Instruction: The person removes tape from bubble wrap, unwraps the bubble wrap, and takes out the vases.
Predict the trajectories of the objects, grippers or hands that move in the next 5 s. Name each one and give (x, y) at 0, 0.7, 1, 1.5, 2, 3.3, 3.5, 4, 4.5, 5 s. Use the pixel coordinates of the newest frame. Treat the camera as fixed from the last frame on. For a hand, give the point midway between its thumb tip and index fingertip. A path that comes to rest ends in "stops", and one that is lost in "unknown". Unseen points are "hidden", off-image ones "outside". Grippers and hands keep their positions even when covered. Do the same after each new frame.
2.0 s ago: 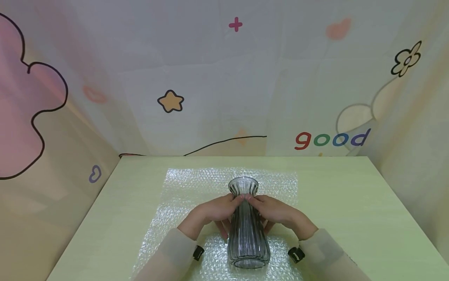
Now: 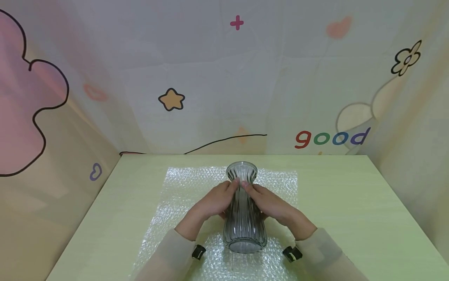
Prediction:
ribbed gray glass vase: (244, 207) (246, 201) (246, 199) (246, 196) (246, 192) (247, 181) (247, 179) (247, 178) stops
left hand: (240, 183) (241, 173) (240, 171) (241, 166) (243, 164) (246, 165) (246, 166) (247, 166) (248, 165) (250, 164)
right hand: (244, 184) (247, 177) (248, 174) (250, 169) (249, 169) (248, 170) (247, 169) (246, 168) (248, 168) (250, 167)

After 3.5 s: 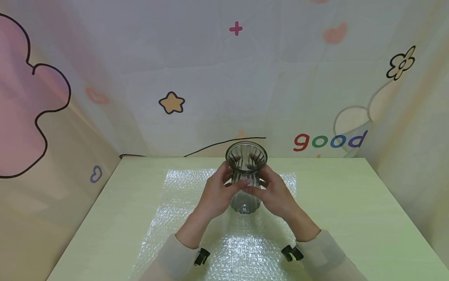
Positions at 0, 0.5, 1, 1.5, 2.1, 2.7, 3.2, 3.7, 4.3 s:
ribbed gray glass vase: (246, 181) (246, 180) (246, 180) (249, 179) (259, 177) (275, 174) (291, 174) (305, 175) (318, 175)
left hand: (245, 167) (246, 167) (247, 167) (249, 166) (258, 163) (274, 162) (287, 160) (298, 160) (309, 161)
right hand: (247, 171) (245, 170) (247, 170) (249, 169) (258, 166) (273, 163) (287, 165) (301, 165) (312, 163)

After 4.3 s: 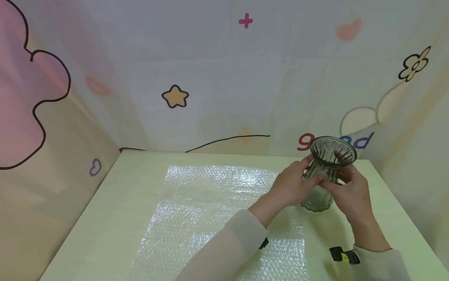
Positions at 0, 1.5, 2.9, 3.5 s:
ribbed gray glass vase: (323, 176) (332, 170) (337, 170) (337, 171)
right hand: (319, 164) (327, 160) (332, 162) (341, 166)

